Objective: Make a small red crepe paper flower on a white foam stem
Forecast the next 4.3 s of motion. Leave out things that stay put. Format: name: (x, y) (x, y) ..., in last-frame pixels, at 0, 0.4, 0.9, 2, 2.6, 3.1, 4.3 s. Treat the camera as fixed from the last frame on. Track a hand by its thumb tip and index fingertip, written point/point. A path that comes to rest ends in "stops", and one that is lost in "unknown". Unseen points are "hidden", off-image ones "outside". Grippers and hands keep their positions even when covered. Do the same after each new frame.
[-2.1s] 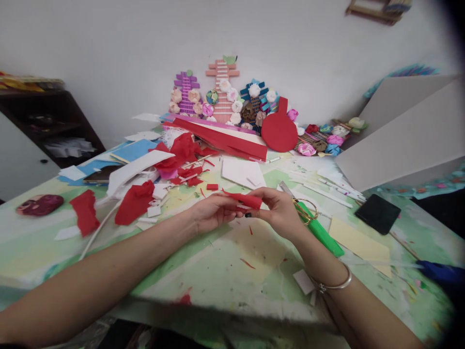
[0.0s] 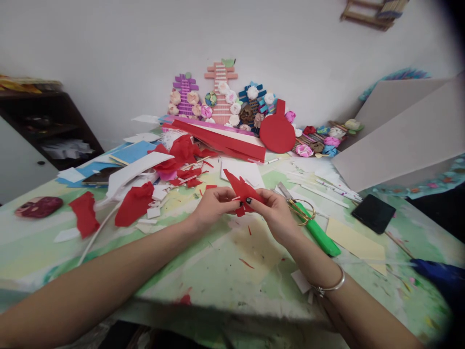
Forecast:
red crepe paper piece: (242, 191) (241, 193) (242, 195) (240, 192) (238, 191) (238, 191) (229, 179)
gold-handled scissors: (295, 206) (295, 206) (295, 206) (295, 206) (295, 206) (295, 206) (283, 196)
left hand: (245, 202)/(242, 200) (246, 201)/(243, 201) (244, 202)/(243, 201) (246, 207)/(246, 201) (245, 201)/(244, 197) (245, 202)/(245, 196) (233, 185)/(233, 181)
right hand: (247, 199)/(245, 199) (246, 201)/(245, 202) (245, 202)/(246, 204) (245, 205)/(244, 204) (245, 203)/(242, 200) (241, 209)/(242, 201) (279, 200)/(275, 189)

